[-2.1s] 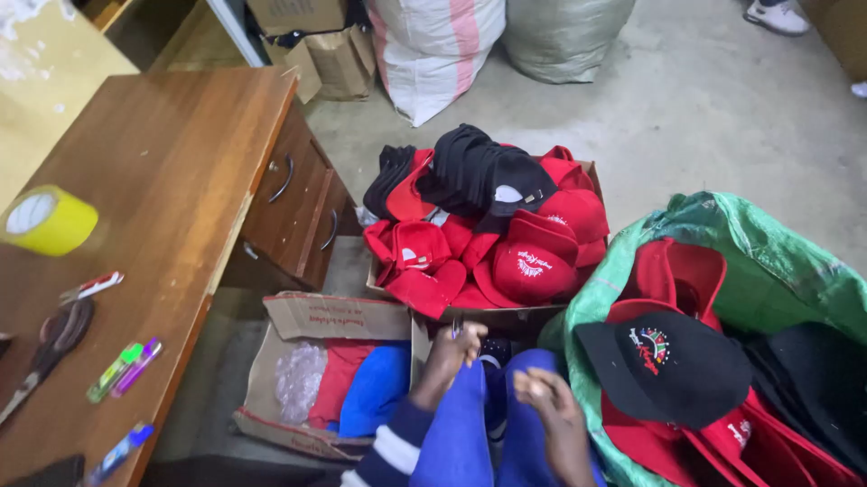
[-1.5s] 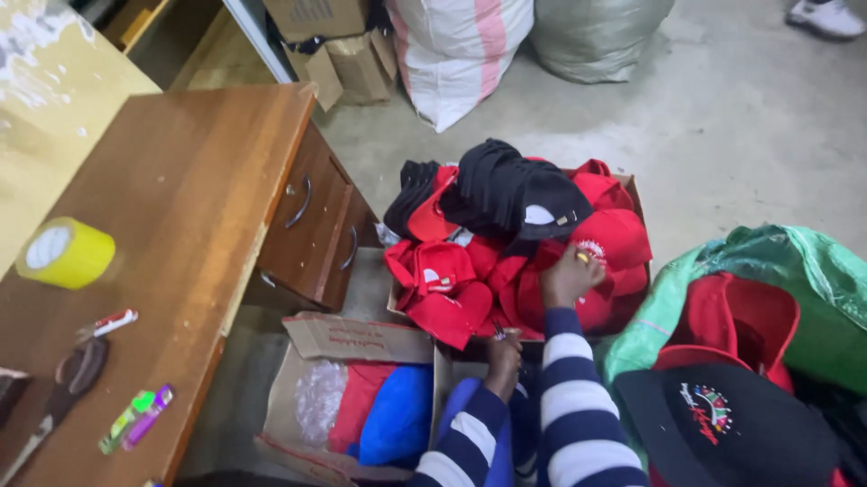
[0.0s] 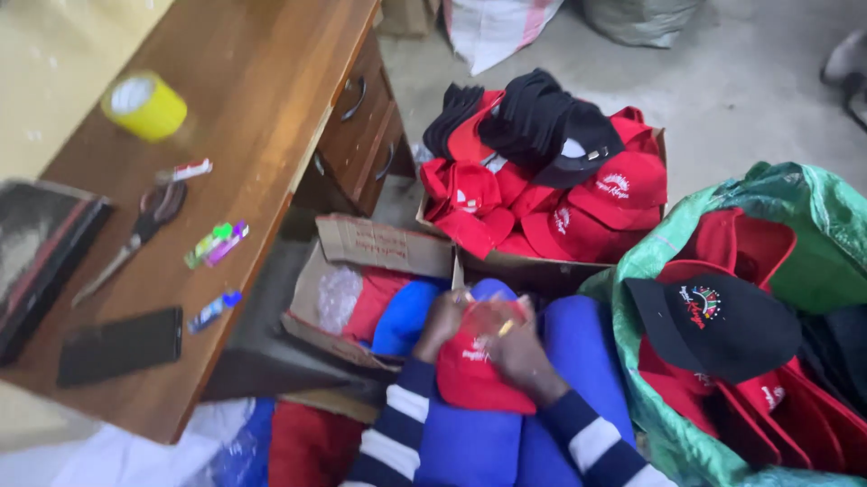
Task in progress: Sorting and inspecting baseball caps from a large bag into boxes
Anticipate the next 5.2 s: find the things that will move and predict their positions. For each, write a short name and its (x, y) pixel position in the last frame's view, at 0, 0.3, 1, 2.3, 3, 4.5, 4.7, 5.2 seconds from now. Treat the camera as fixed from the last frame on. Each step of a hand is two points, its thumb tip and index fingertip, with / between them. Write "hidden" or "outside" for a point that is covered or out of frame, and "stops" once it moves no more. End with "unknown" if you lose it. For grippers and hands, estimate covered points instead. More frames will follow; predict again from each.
nested red baseball caps with white logo: (485, 360) (494, 358) (486, 338) (496, 319) (500, 309) (553, 338) (547, 329) (526, 345)
small purple thread snips: hidden hidden hidden hidden (476, 318) (528, 405) (527, 386) (507, 338)
left hand: (467, 300)/(473, 302) (473, 304)/(477, 305) (505, 392)/(509, 366) (461, 329)/(458, 331) (484, 322)/(485, 310) (548, 420)/(549, 393) (555, 412)/(552, 400) (527, 344)/(524, 321)
right hand: (483, 346)/(474, 314) (468, 334)/(462, 302) (493, 330)/(491, 300) (489, 329)/(504, 298) (537, 338)/(533, 320) (546, 409)/(544, 380) (554, 380)/(545, 369) (532, 426)/(524, 364)

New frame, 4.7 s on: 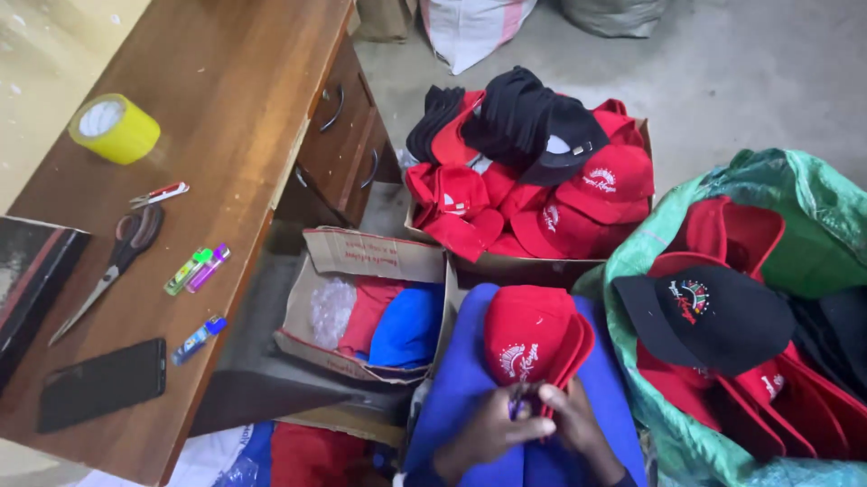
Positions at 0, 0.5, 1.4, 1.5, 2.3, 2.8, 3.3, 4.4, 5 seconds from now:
nested red baseball caps with white logo: (536, 341) (516, 359) (517, 348) (516, 347) (521, 349) stops
small purple thread snips: (518, 402) (495, 354) (498, 375) (500, 372) (506, 368) (506, 363) (506, 365) (506, 373) (496, 376)
left hand: (546, 428)/(543, 415) (516, 358)/(511, 335) (496, 390)/(495, 361) (495, 389)/(496, 361) (508, 386)/(503, 356) (500, 382)/(503, 357) (502, 383)/(502, 356) (501, 393)/(512, 366) (489, 391)/(495, 362)
right hand: (547, 392)/(538, 380) (526, 442)/(516, 377) (554, 385)/(534, 353) (554, 384)/(535, 355) (558, 380)/(540, 356) (558, 378)/(539, 357) (557, 382)/(539, 358) (564, 362)/(547, 350) (575, 338)/(542, 331)

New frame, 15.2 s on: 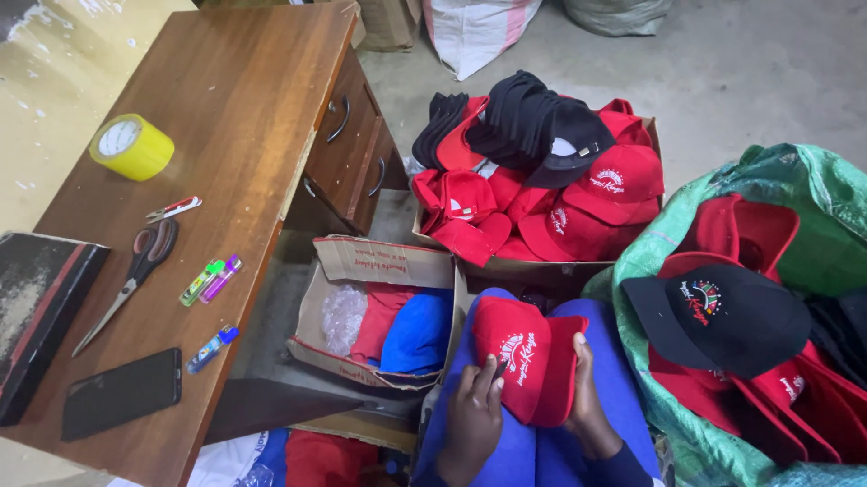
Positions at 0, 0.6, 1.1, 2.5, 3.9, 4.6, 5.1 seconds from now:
nested red baseball caps with white logo: (528, 357) (531, 358) (531, 360) (532, 355) (585, 380) (567, 381) (540, 361)
small purple thread snips: (499, 368) (504, 370) (497, 369) (439, 367) (512, 383) (471, 343) (461, 356)
left hand: (499, 384)/(495, 359) (513, 385)/(498, 358) (502, 386)/(496, 363) (459, 369)/(457, 357) (514, 382)/(521, 388) (486, 339)/(495, 360) (481, 353)/(481, 334)
right hand: (587, 343)/(562, 332) (587, 345)/(553, 336) (587, 344)/(554, 335) (587, 393)/(568, 361) (601, 450)/(600, 441) unknown

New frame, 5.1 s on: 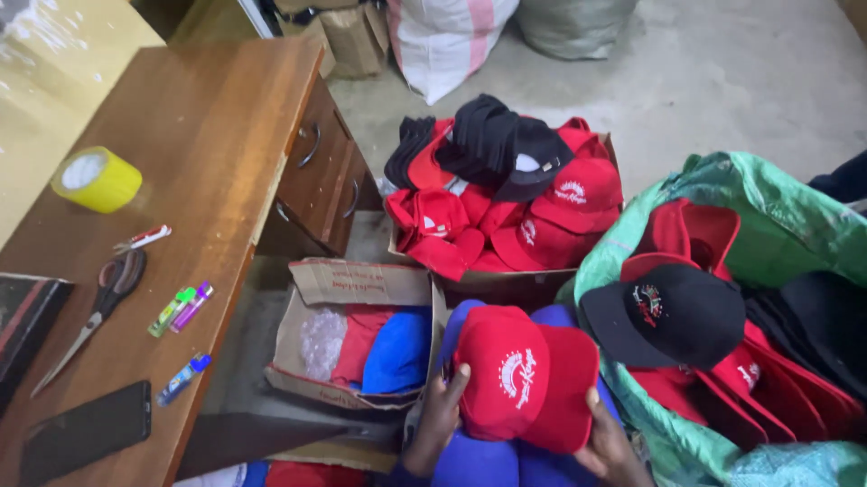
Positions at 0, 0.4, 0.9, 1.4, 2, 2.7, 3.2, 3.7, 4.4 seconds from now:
small purple thread snips: (446, 372) (441, 377) (462, 386) (486, 397) stops
left hand: (464, 369)/(465, 350) (467, 370)/(462, 357) (453, 387)/(439, 355) (486, 414)/(481, 385) (488, 413)/(481, 382) stops
right hand: (590, 400)/(559, 392) (592, 390)/(552, 376) (549, 373)/(533, 372) (556, 375)/(537, 363) (557, 379)/(536, 372) (562, 379)/(540, 365) stops

